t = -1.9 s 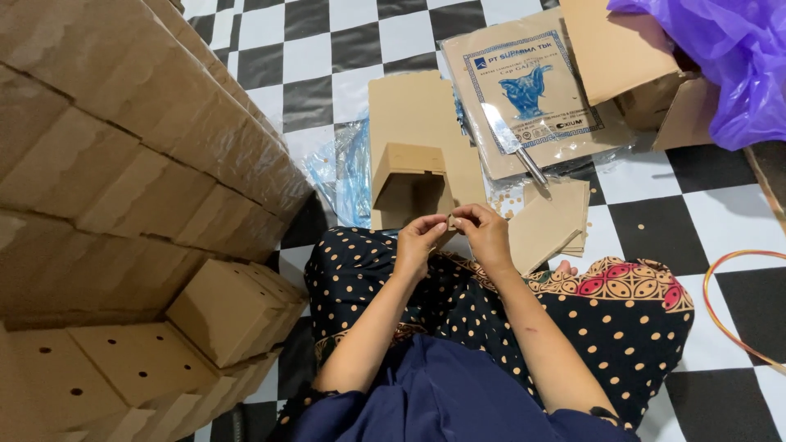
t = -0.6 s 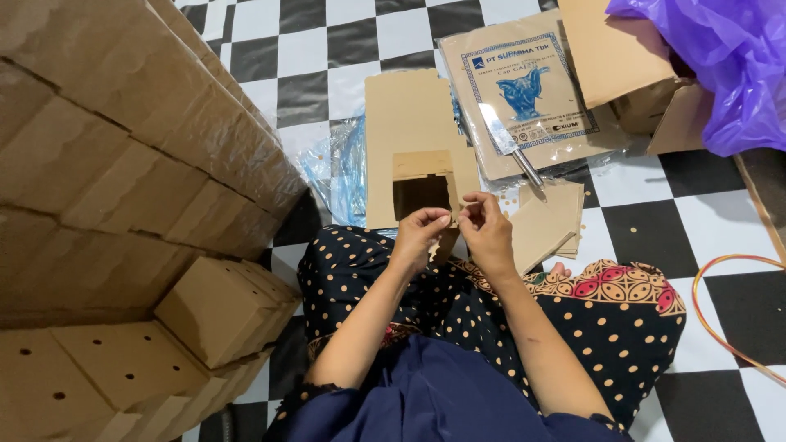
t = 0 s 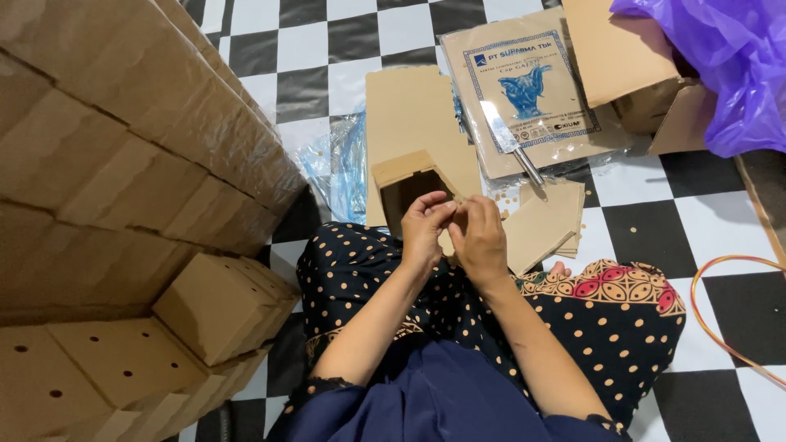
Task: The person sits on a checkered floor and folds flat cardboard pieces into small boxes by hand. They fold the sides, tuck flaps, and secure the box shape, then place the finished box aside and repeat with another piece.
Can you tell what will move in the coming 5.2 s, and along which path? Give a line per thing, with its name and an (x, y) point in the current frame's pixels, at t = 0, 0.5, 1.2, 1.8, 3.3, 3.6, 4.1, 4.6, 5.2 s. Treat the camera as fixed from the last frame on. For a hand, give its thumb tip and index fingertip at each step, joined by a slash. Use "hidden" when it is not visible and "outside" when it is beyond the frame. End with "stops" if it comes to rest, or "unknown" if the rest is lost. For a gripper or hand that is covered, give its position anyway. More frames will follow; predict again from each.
small brown cardboard box with scalloped lid: (415, 196) (408, 211) (407, 204) (410, 196) (473, 231) (428, 200) (425, 209) (418, 220) (416, 222)
left hand: (456, 204)/(444, 193) (461, 213)/(455, 198) (453, 208)/(454, 201) (449, 200)/(441, 198) (456, 258)/(455, 246) (428, 215)/(418, 207) (429, 234)/(428, 229) (426, 262)/(424, 248) (420, 273)/(438, 244)
right hand: (452, 222)/(461, 210) (475, 211)/(469, 198) (462, 208)/(462, 206) (457, 209)/(455, 205) (513, 159)/(509, 166) (466, 228)/(474, 212) (461, 237)/(461, 233) (464, 233)/(466, 238) (472, 233)/(476, 202)

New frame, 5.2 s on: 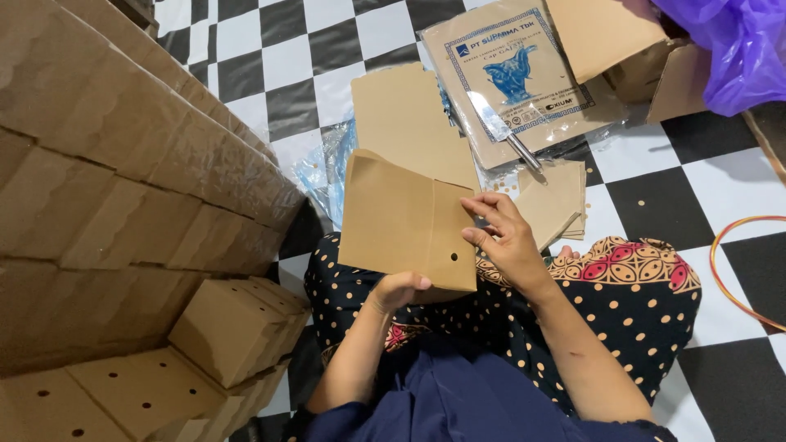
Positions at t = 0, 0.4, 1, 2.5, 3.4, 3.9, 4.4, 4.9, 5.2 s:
small brown cardboard box with scalloped lid: (410, 225) (412, 223) (394, 192) (429, 200) (413, 179) stops
small brown paper liner sheet: (544, 214) (544, 214) (544, 214) (531, 226) (452, 194) (443, 215) (455, 220) (459, 221) (479, 227)
left hand: (422, 275)/(437, 243) (431, 279)/(442, 254) (441, 213)/(418, 205) (398, 194)/(384, 184) (386, 197)/(395, 200) (410, 221)/(408, 220) (423, 223)/(421, 225) (460, 228)/(458, 226) (466, 225)/(461, 226)
right hand: (464, 231)/(464, 199) (461, 222)/(459, 201) (440, 235)/(437, 210) (539, 208)/(551, 192) (496, 195)/(493, 192) (486, 202)/(476, 194) (486, 209)/(492, 204) (452, 255)/(464, 225) (489, 230)/(493, 217)

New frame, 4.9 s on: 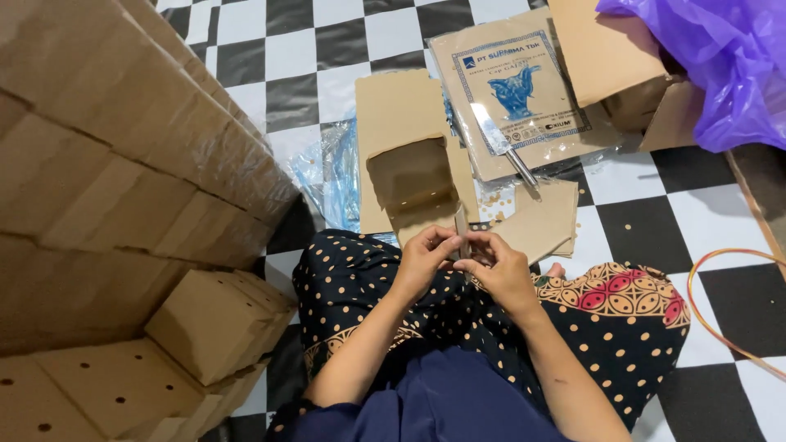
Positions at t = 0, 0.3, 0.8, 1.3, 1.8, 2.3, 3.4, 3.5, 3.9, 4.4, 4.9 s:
small brown cardboard box with scalloped lid: (415, 190) (415, 190) (415, 190) (415, 190) (416, 188) (415, 187) (425, 178) (426, 176) (436, 198) (436, 206) (430, 210)
small brown paper liner sheet: (462, 231) (479, 237) (414, 198) (428, 206) (429, 218) (428, 227) (428, 211) (428, 211) hidden hidden hidden
left hand: (460, 238)/(457, 235) (464, 235)/(459, 235) (395, 205)/(389, 206) (390, 206)/(387, 204) (408, 214)/(410, 217) (417, 228)/(413, 227) (404, 191)/(382, 171) (398, 180)/(381, 163) (388, 183)/(400, 179) (397, 202)/(405, 183) (387, 194)/(389, 189)
right hand: (451, 264)/(464, 234) (488, 241)/(492, 229) (484, 256)/(498, 236) (458, 200)/(465, 197) (450, 216)/(451, 221) (444, 212)/(446, 213) (447, 193)/(447, 189) (461, 181)/(472, 173) (475, 181)/(467, 167) (470, 187)/(475, 178) (461, 195)/(461, 175)

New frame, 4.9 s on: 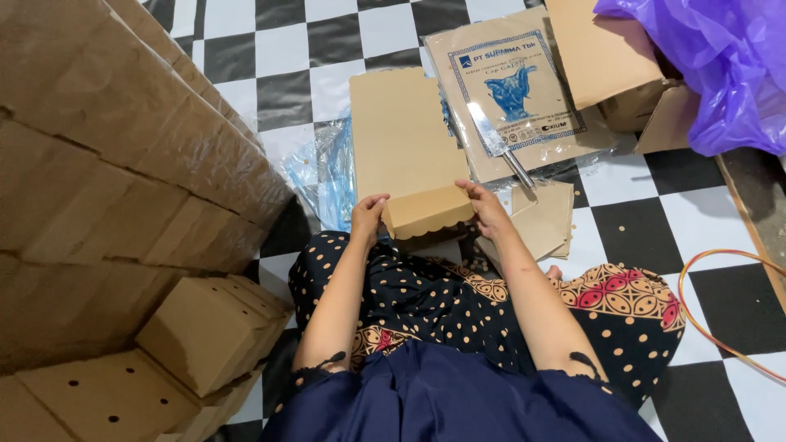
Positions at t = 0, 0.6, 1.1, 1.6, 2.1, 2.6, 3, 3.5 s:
small brown cardboard box with scalloped lid: (427, 216) (415, 224) (417, 227) (424, 237) (433, 204) (426, 214) (413, 223) (420, 273)
left hand: (384, 199)/(386, 194) (378, 195)/(380, 195) (383, 195)/(385, 188) (401, 228)/(390, 213) (401, 197)/(396, 192) (395, 189)/(390, 191) (373, 203)/(366, 168) (414, 298)/(418, 262)
right hand: (458, 201)/(458, 181) (452, 203)/(445, 200) (467, 203)/(460, 201) (457, 225)/(463, 214) (459, 205)/(464, 191) (453, 209)/(460, 199) (441, 249)/(459, 211) (459, 281)/(461, 258)

